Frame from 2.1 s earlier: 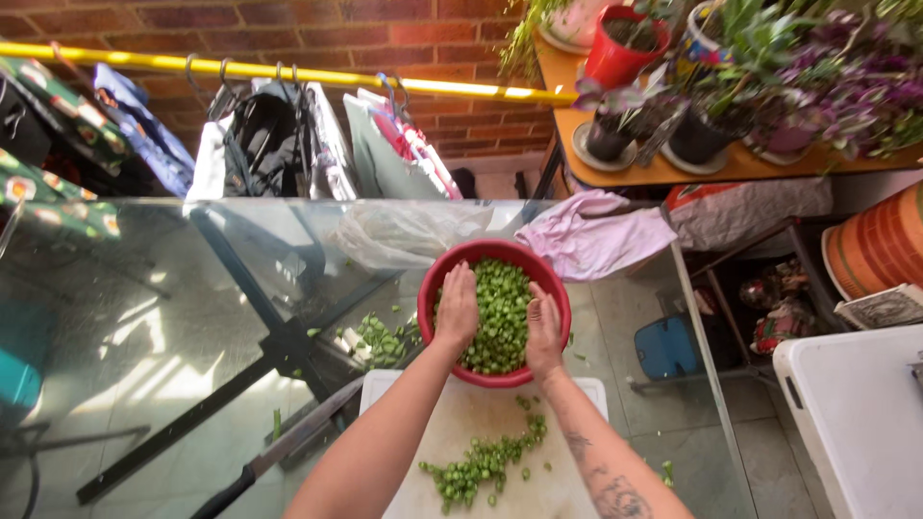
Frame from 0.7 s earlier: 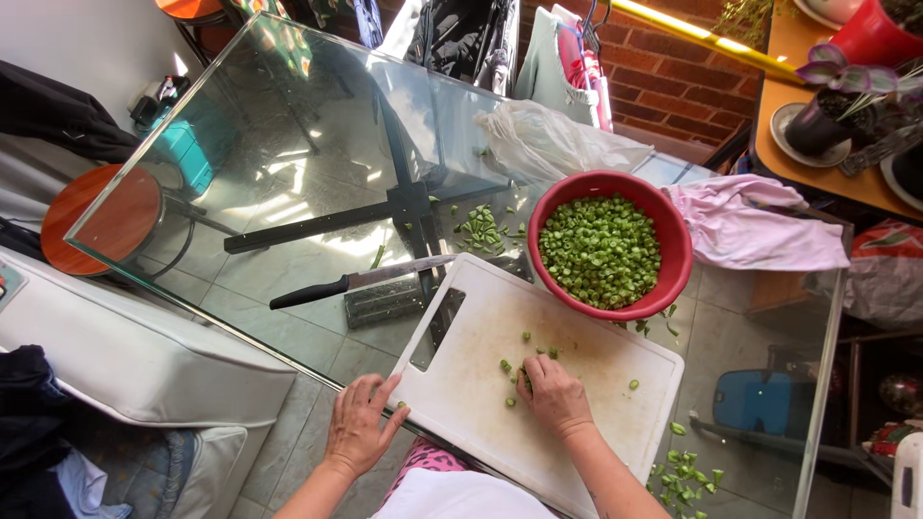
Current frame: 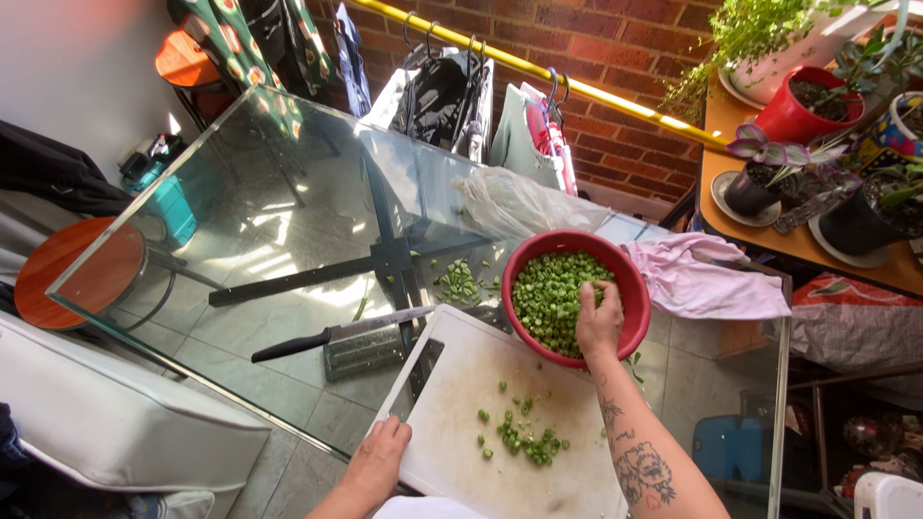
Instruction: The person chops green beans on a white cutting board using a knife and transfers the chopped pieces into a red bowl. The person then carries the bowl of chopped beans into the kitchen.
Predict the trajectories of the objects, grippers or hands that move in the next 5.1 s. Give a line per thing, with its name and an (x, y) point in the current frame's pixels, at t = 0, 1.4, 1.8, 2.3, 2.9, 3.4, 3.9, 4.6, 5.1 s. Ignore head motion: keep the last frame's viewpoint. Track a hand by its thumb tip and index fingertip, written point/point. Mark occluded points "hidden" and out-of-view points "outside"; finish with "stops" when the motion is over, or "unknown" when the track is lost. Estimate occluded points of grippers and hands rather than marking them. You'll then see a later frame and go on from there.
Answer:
black-handled kitchen knife: (340, 333) (340, 333) (340, 333) (340, 333) (340, 333) (340, 333) (340, 333) (339, 340) (399, 399)
small pile of chopped green beans: (529, 440) (502, 423) (495, 421) (511, 417) (530, 411) stops
long green bean piece: (361, 308) (361, 308) (361, 308) (361, 308) (361, 308) (361, 308) (414, 317) (470, 365) (467, 362)
left hand: (400, 463)/(404, 439) (496, 432)/(488, 371) (474, 423)/(473, 398) (460, 424)/(464, 400) (462, 422)/(467, 391) (413, 328)/(406, 315) (409, 296)/(408, 305) (350, 344)/(353, 319) (370, 420)/(402, 380)
right hand: (585, 284)/(593, 285) (478, 449)/(507, 368) (488, 432)/(495, 407) (502, 414)/(514, 420) (562, 289)/(577, 282) (574, 320)/(576, 314) (533, 347)/(534, 341) (476, 369)/(477, 361) (471, 365)/(474, 362)

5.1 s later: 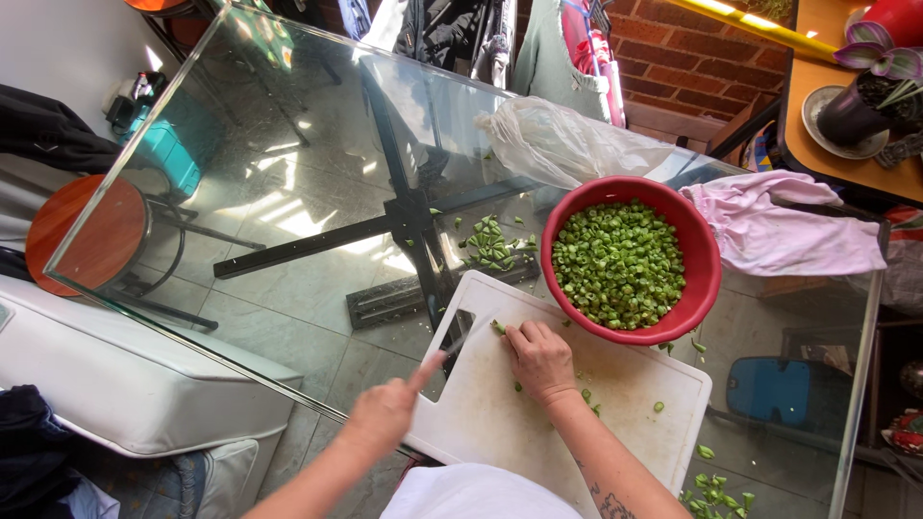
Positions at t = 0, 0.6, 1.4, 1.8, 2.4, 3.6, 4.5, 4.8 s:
black-handled kitchen knife: (430, 368) (453, 379) (457, 374) (460, 368) (448, 368) (475, 374) (457, 401) (488, 370)
long green bean piece: (500, 330) (506, 334) (507, 334) (508, 341) (507, 344) (513, 345) (516, 349) (521, 343)
left hand: (402, 398)/(432, 356) (419, 416)/(458, 371) (417, 410)/(459, 364) (419, 400)/(465, 358) (405, 410)/(448, 366) (446, 406)/(482, 360) (422, 447)/(459, 395) (451, 412)/(488, 367)
right hand: (506, 338)/(509, 334) (510, 338)/(513, 337) (517, 346)/(511, 341) (504, 349)/(508, 341) (503, 274)/(505, 258) (520, 351)/(523, 351) (520, 348)/(523, 350) (522, 343)/(525, 344)

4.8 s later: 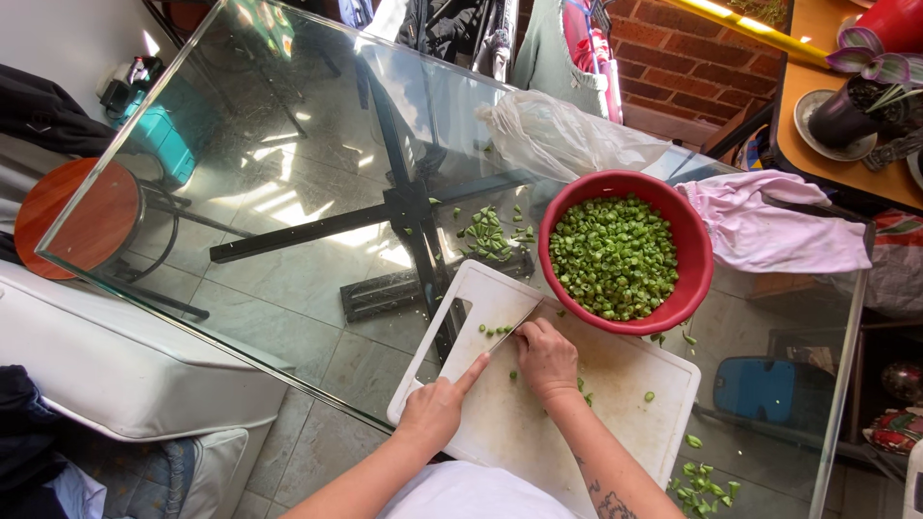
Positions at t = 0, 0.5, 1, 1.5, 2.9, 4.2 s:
black-handled kitchen knife: (482, 359) (474, 373) (467, 384) (445, 410) (448, 398) (462, 397)
small pile of chopped green beans: (584, 392) (584, 392) (584, 392) (584, 392) (584, 392) (607, 419)
left hand: (444, 401)/(482, 356) (442, 411)/(480, 365) (433, 423)/(472, 376) (407, 455)/(442, 408) (437, 423)/(446, 384) (453, 416)/(458, 388)
right hand: (516, 334)/(518, 335) (521, 339)/(521, 338) (520, 342)/(524, 340) (520, 336)/(526, 335) (563, 343)/(551, 321) (567, 409)/(573, 408)

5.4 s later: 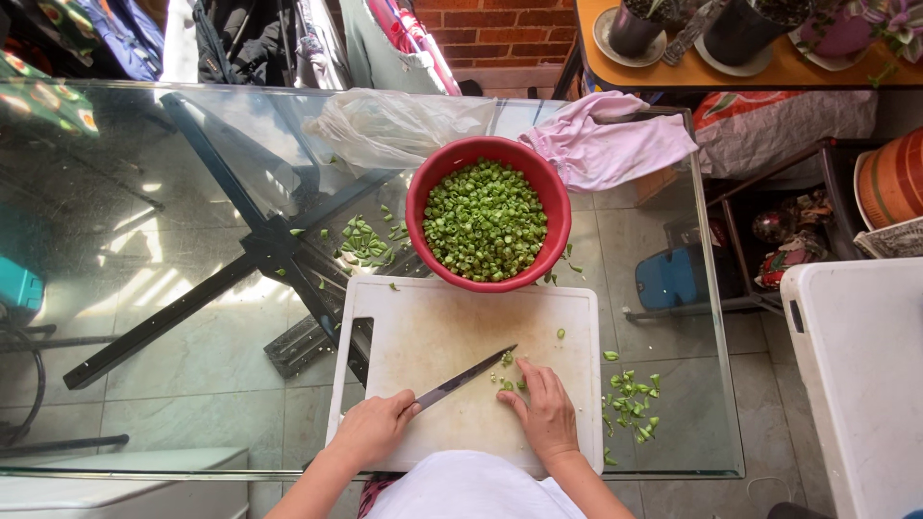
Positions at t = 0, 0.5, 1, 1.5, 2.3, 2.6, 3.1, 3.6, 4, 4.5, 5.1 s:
black-handled kitchen knife: (423, 401) (429, 416) (404, 297) (400, 318) (385, 329) (354, 327) (330, 368) (337, 350) (359, 359) (415, 328) (366, 355)
small pile of chopped green beans: (512, 381) (511, 370) (505, 231) hidden hidden hidden hidden hidden hidden hidden hidden
short green bean piece: hidden hidden hidden hidden hidden hidden (455, 269) (426, 323) stops
left hand: (416, 406)/(404, 413) (424, 419)/(409, 430) (402, 313)/(397, 303) (399, 336)/(394, 306) (380, 348)/(378, 329) (348, 345)/(345, 329) (313, 393)/(316, 376) (307, 381)/(331, 340) (311, 395)/(355, 352) (369, 361)/(410, 324) (311, 391)/(362, 351)
right hand: (501, 396)/(521, 360) (505, 378)/(510, 363) (515, 237)/(511, 215) (557, 331)/(560, 319) (508, 234)/(514, 221) (469, 274)/(472, 267) (449, 276)/(460, 274) (427, 330)/(433, 325) (433, 330)/(436, 325) stops

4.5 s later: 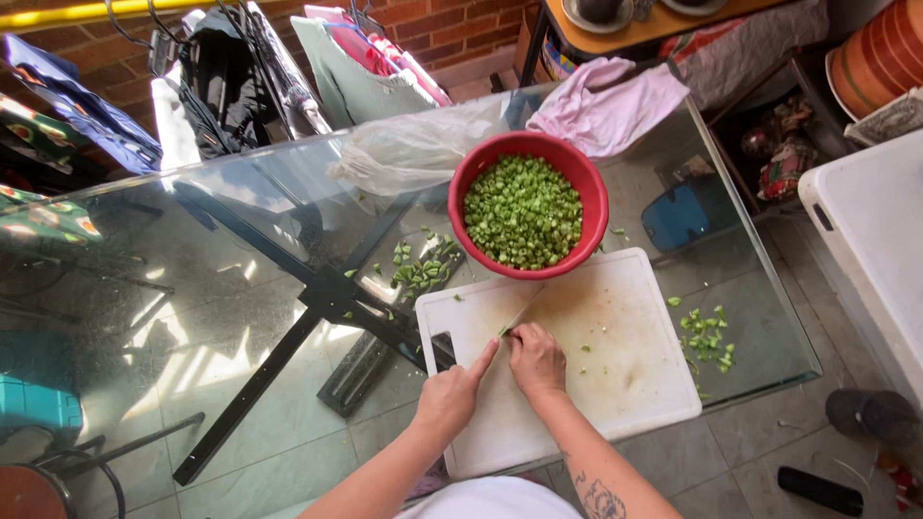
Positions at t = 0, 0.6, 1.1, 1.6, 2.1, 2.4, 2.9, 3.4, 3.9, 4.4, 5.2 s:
black-handled kitchen knife: (493, 345) (454, 383) (446, 381) (465, 374) (487, 362) (471, 381) (441, 388) (413, 392) (398, 383) (365, 382) (342, 380)
short green bean piece: (506, 332) (504, 333) (509, 335) (510, 339) (512, 339) (514, 342) (542, 335) hidden hidden hidden hidden
left hand: (459, 388)/(488, 342) (413, 432)/(450, 380) (425, 408)/(466, 370) (427, 418)/(465, 372) (447, 401)/(487, 357) (434, 418)/(472, 374) (422, 424)/(434, 382) (407, 425)/(405, 381) (393, 419)/(385, 376) (366, 430)/(349, 390) (344, 423)/(326, 385)
right hand: (513, 342)/(515, 341) (510, 338)/(515, 338) (513, 343)/(519, 342) (516, 342)/(520, 342) (519, 344)/(522, 343) (520, 345)/(524, 343) (543, 343)/(550, 342) (567, 312)/(576, 301) (498, 307)/(499, 294) (444, 251)/(442, 239) (425, 225)/(422, 226)

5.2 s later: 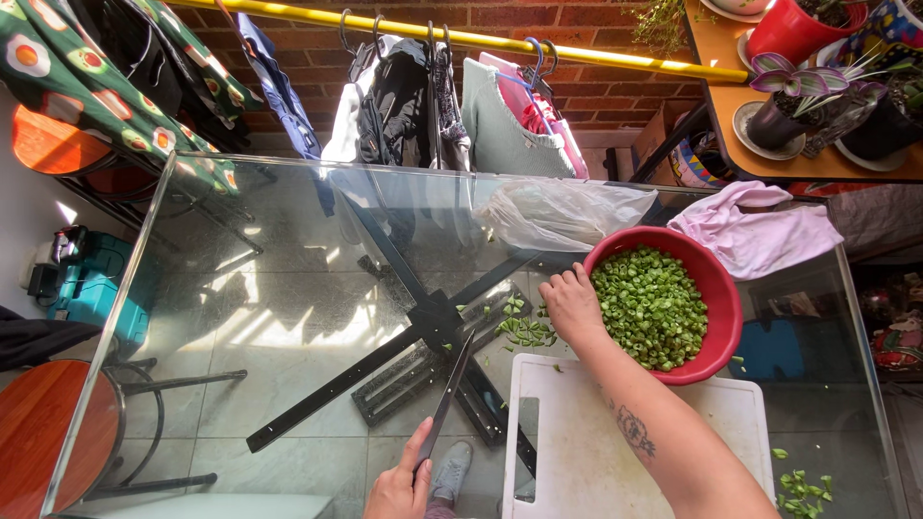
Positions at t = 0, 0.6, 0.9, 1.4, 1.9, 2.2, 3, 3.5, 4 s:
black-handled kitchen knife: (437, 420) (444, 414) (478, 427) (549, 459) (558, 454) (601, 436) (543, 456) (527, 442) (519, 437)
short green bean piece: hidden (516, 298) (574, 382) (611, 430) (606, 426) (608, 429) (698, 426) hidden hidden
left hand: (426, 463)/(422, 420) (434, 458)/(431, 414) (463, 466)/(466, 421) (511, 490)/(546, 454) (509, 488)/(556, 453) (555, 470)/(598, 433) (507, 497)/(536, 454) (502, 482)/(517, 439) (498, 479)/(508, 435)
right hand: (555, 297)/(551, 295) (518, 315)/(515, 310) (575, 387)/(576, 377) (609, 435)/(618, 433) (609, 436)/(611, 436) (611, 436)/(612, 438) (687, 433)/(700, 421) (738, 385)/(743, 385) (743, 377)/(744, 374)

